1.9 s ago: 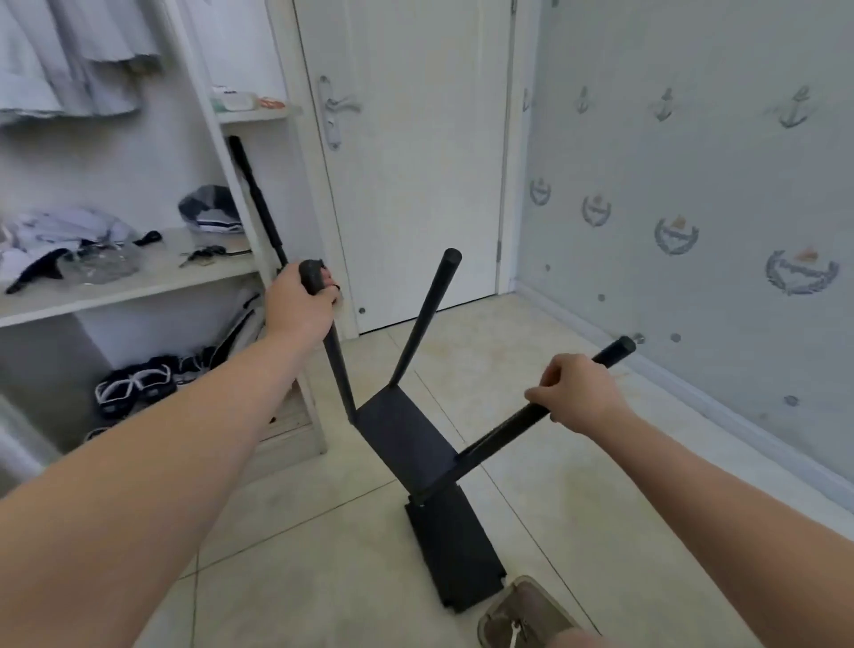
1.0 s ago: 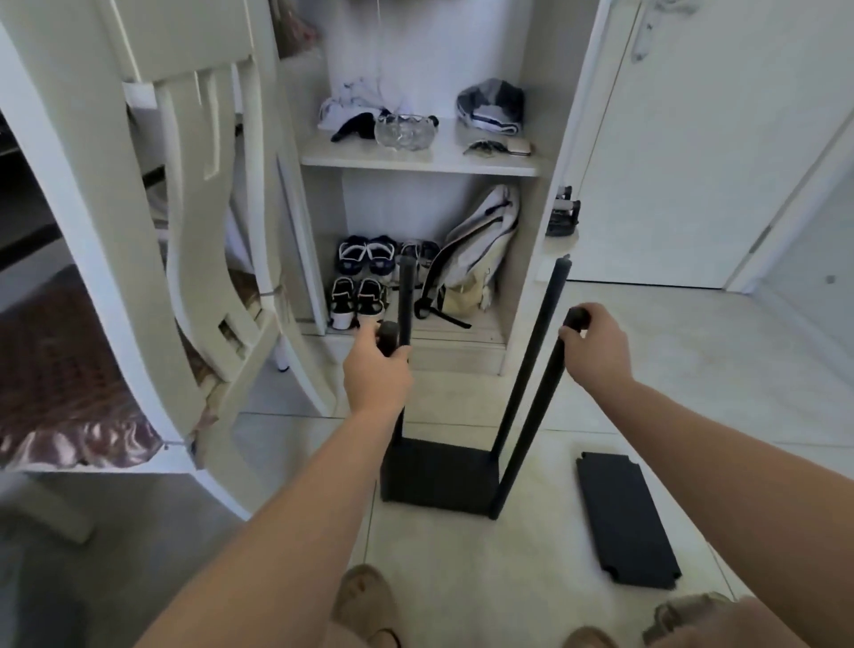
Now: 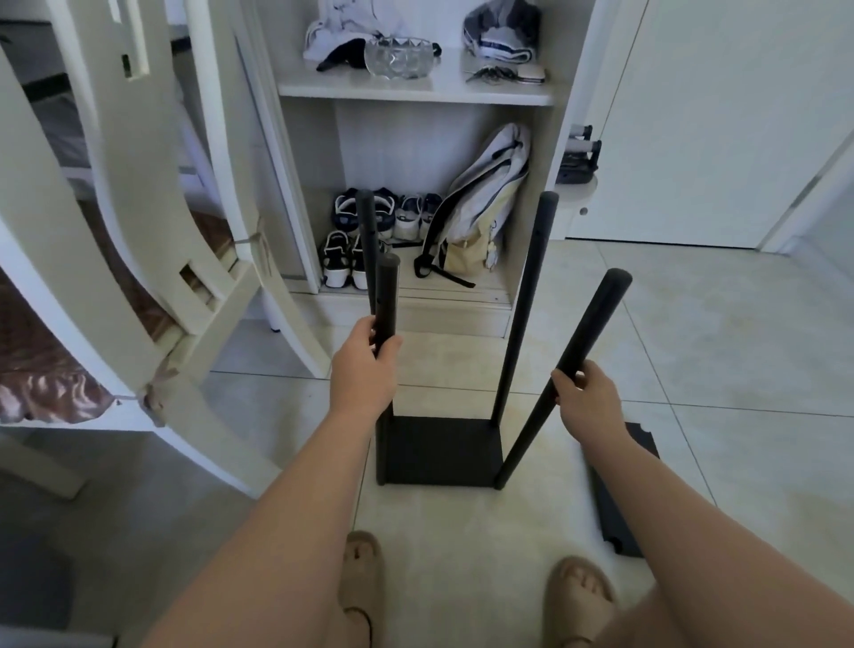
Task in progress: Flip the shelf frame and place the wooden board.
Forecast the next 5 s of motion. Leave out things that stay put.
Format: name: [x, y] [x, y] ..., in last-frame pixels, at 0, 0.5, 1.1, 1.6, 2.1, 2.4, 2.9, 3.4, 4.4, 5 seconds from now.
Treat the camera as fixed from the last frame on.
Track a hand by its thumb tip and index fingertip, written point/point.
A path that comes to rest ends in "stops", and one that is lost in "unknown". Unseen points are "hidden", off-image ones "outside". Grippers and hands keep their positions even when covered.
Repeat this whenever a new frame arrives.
black notched shelf board: [617, 505] [617, 505] [617, 505] [617, 505] [623, 488] [639, 476] [835, 373] outside [505, 183] [497, 221]
left hand: [393, 331]/[385, 315] [376, 346]/[354, 335] [600, 517]/[568, 486] [630, 510]/[594, 492] [621, 512]/[609, 509] [627, 494]/[612, 480] [764, 403]/[768, 361] [653, 161]/[760, 76] [430, 222]/[439, 238] [433, 234]/[438, 250]
right hand: [558, 369]/[562, 364] [549, 380]/[554, 372] [657, 461]/[666, 434] [672, 494]/[681, 471] [655, 497]/[668, 481] [680, 476]/[691, 469] outside outside [548, 235]/[542, 231] [533, 241]/[515, 247]

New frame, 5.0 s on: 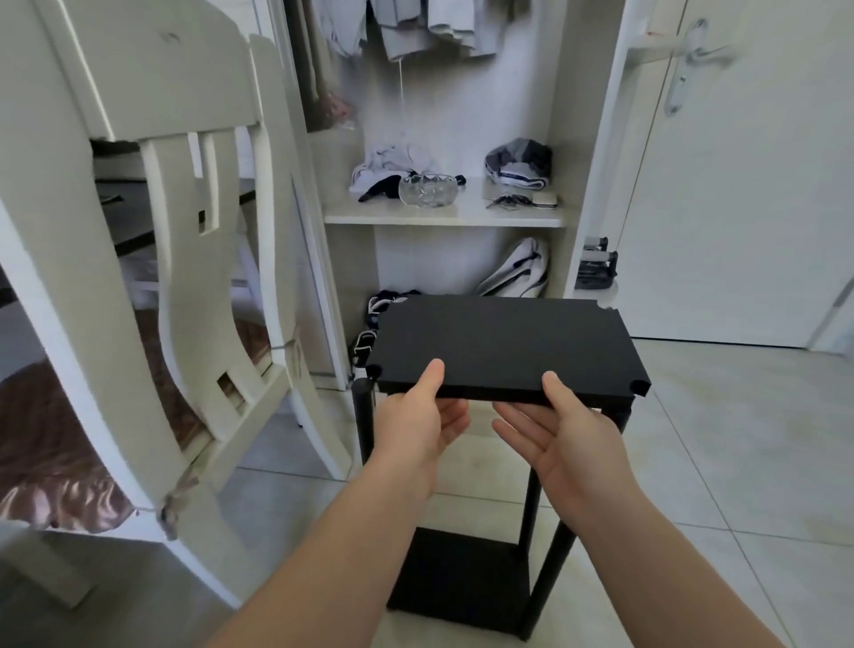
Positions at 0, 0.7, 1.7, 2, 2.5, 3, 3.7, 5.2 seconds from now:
black four-legged shelf frame: [474, 514] [474, 514] [474, 514] [474, 514] [474, 514] [474, 514] [474, 514] [457, 497]
black notched shelf board: [507, 346] [483, 353] [479, 363] [474, 405] [474, 405] [477, 432] [475, 469] [468, 477]
left hand: [443, 363]/[449, 377] [423, 371]/[426, 384] [421, 390]/[426, 405] [421, 413]/[419, 427] [424, 425]/[424, 437] [426, 461]/[425, 470] [421, 499]/[419, 500] [396, 483]/[383, 467]
right hand: [539, 374]/[523, 376] [513, 385]/[501, 389] [510, 408]/[498, 414] [498, 428]/[491, 437] [502, 441]/[490, 443] [500, 473]/[492, 474] [490, 515]/[480, 515] [485, 512]/[480, 517]

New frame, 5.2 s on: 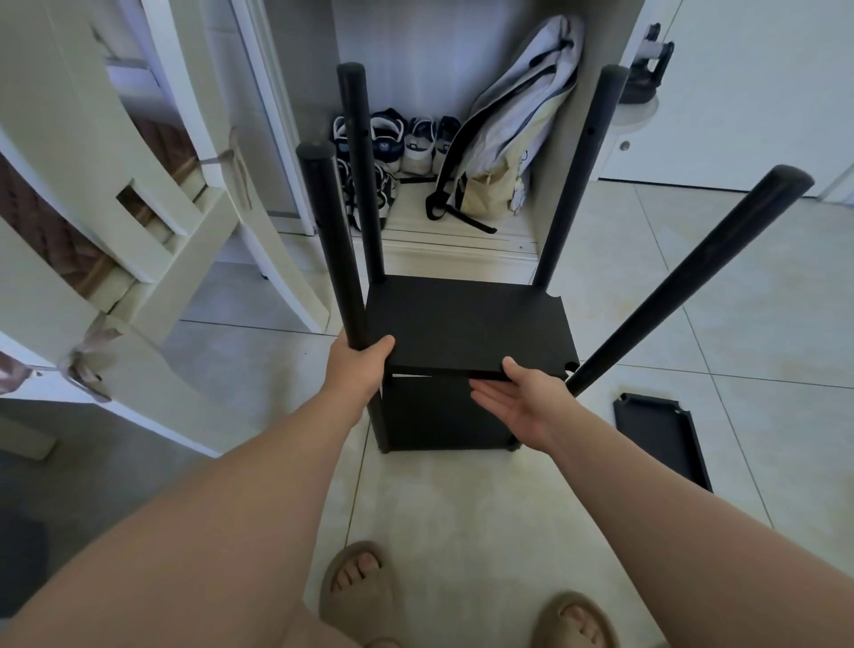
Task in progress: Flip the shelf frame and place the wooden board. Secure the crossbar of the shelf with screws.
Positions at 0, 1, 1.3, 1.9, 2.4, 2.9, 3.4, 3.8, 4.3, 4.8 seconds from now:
black four-legged shelf frame: [460, 347] [527, 333] [538, 369] [539, 385] [523, 376] [520, 387] [498, 402] [496, 402] [491, 393] [506, 404]
black notched shelf board: [470, 327] [506, 358] [506, 399] [518, 402] [507, 369] [508, 376] [478, 391] [481, 392] [480, 383] [483, 396]
left hand: [389, 333]/[371, 315] [509, 318]/[505, 262] [534, 363]/[540, 309] [563, 371]/[533, 368] [550, 365]/[533, 358] [555, 375]/[526, 371] [513, 386]/[500, 394] [514, 388]/[502, 396] [503, 382]/[499, 387] [529, 382]/[516, 358]
right hand: [496, 363]/[487, 368] [675, 392]/[676, 328] [625, 383]/[621, 351] [640, 406]/[622, 381] [610, 392]/[603, 377] [605, 405]/[601, 402] [571, 428]/[578, 429] [573, 426]/[580, 432] [567, 409]/[573, 414] [673, 458]/[674, 409]

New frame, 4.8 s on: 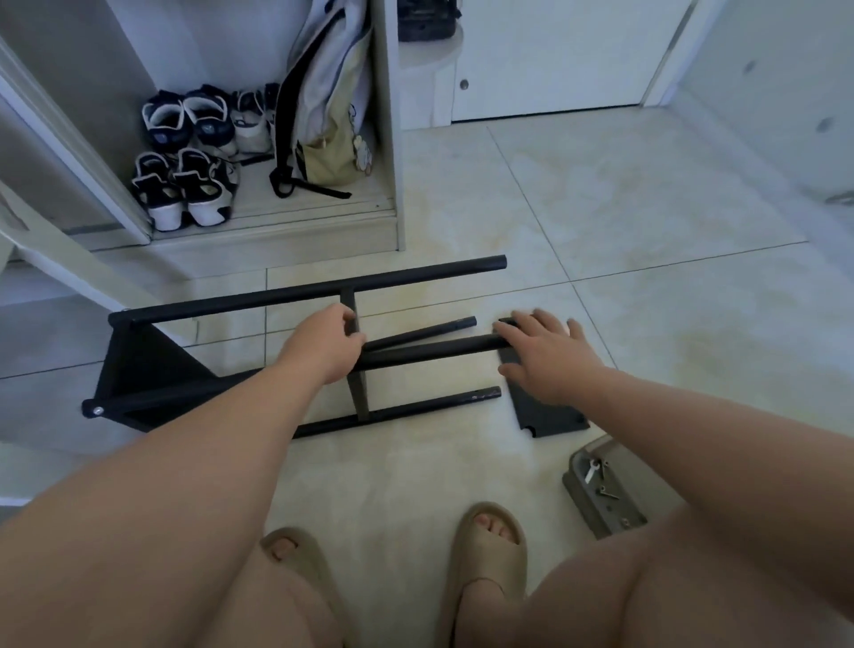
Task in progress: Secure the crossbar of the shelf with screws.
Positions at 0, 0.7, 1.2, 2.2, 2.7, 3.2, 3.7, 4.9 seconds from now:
black four-legged shelf frame: [340, 358] [294, 362] [294, 362] [294, 362] [294, 362] [294, 362] [294, 362] [323, 363]
translucent plastic hardware box: [617, 489] [617, 489] [652, 497] [640, 474] [641, 490] [641, 493] [625, 474] [625, 474]
silver screw: hidden hidden hidden hidden hidden [618, 478] [563, 374] [367, 353]
left hand: [362, 332]/[351, 312] [545, 422]/[538, 409] [596, 459]/[593, 452] [583, 455]/[578, 459] [575, 467]/[572, 468] [582, 470]/[571, 460] [487, 405]/[478, 398] [351, 323]/[336, 349]
right hand: [498, 361]/[496, 318] [620, 441]/[610, 403] [636, 483]/[623, 471] [623, 476]/[629, 479] [599, 500]/[600, 487] [621, 487]/[616, 481] [572, 375]/[570, 374] [378, 358]/[380, 355]

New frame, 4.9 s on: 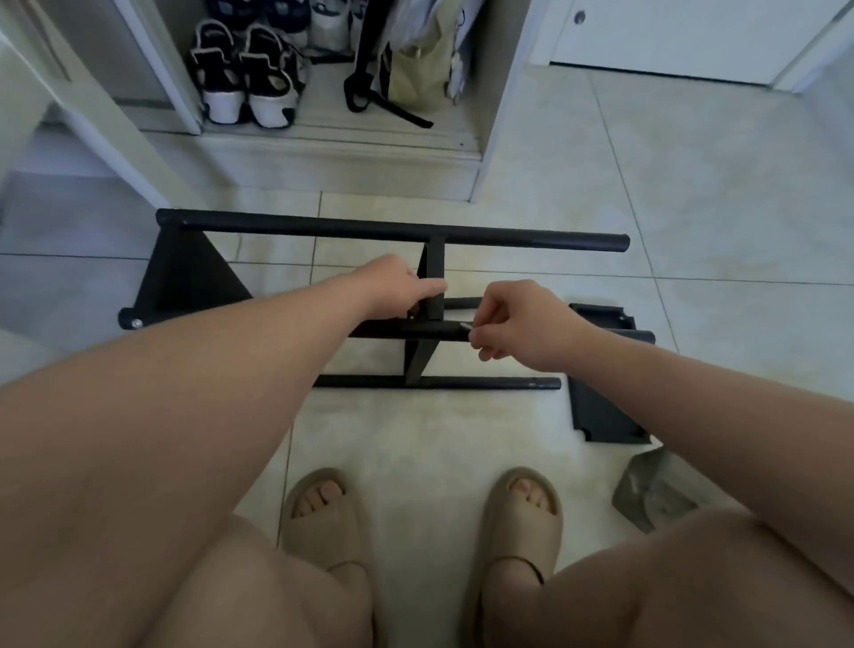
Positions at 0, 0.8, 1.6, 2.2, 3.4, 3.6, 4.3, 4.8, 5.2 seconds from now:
silver screw: [466, 325] [487, 331] [463, 339] [458, 342] [440, 343] stops
left hand: [446, 281]/[416, 306] [467, 309]/[441, 333] [428, 358]/[426, 344] [441, 345]/[438, 334] [435, 344]/[431, 341] [433, 342]/[430, 342] [433, 342]/[436, 340] stops
right hand: [478, 333]/[483, 331] [499, 334]/[508, 331] [479, 353]/[488, 347] [471, 357]/[479, 351] [447, 343]/[451, 350] [452, 346]/[456, 349] [454, 344]/[461, 345] [445, 336]/[471, 331] [442, 331]/[460, 323]

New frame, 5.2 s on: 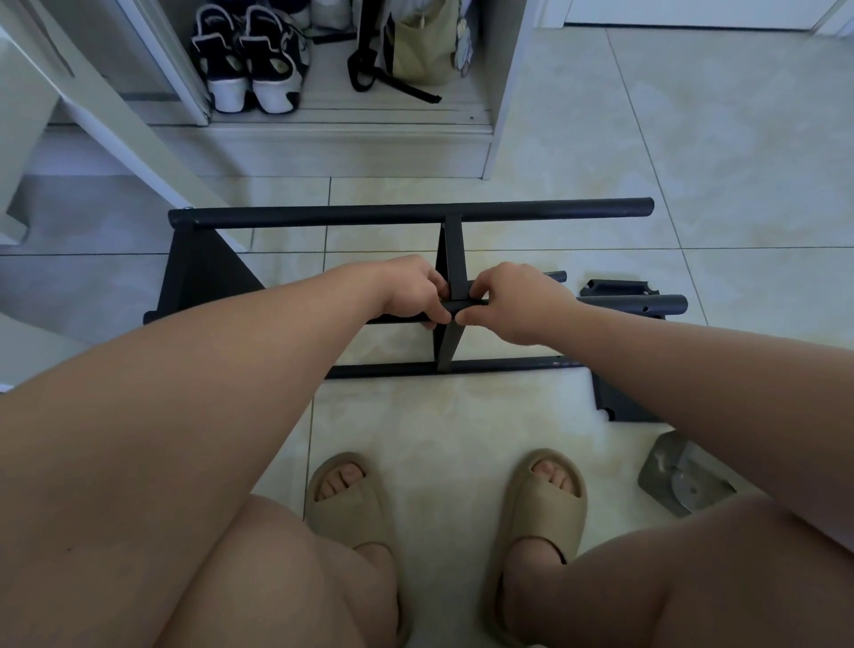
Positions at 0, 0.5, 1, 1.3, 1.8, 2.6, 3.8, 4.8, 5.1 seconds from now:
black four-legged shelf frame: [427, 301] [427, 301] [430, 299] [427, 300] [425, 304] [428, 303] [517, 313] stops
black notched shelf board: [451, 287] [452, 288] [451, 282] [451, 283] [450, 286] [450, 291] [493, 335] stops
translucent plastic hardware box: [690, 476] [690, 476] [690, 476] [690, 476] [690, 476] [690, 476] [690, 476] [725, 510] [726, 513]
silver screw: [455, 318] [454, 320] [453, 315] [452, 313] [451, 315] [460, 316] [437, 317] hidden hidden
left hand: [444, 321]/[450, 316] [442, 324]/[450, 320] [440, 324]/[446, 323] [439, 323]/[446, 318] [432, 325]/[449, 315] [438, 320]/[443, 307] [704, 464]/[670, 435] [690, 480]/[673, 470] [688, 480]/[670, 471]
right hand: [454, 311]/[473, 303] [454, 314]/[478, 308] [459, 315]/[460, 312] [457, 309]/[461, 309] [454, 309]/[471, 309] [462, 307]/[511, 310] [745, 489]/[730, 468] [690, 481]/[691, 471] [694, 485]/[687, 477]

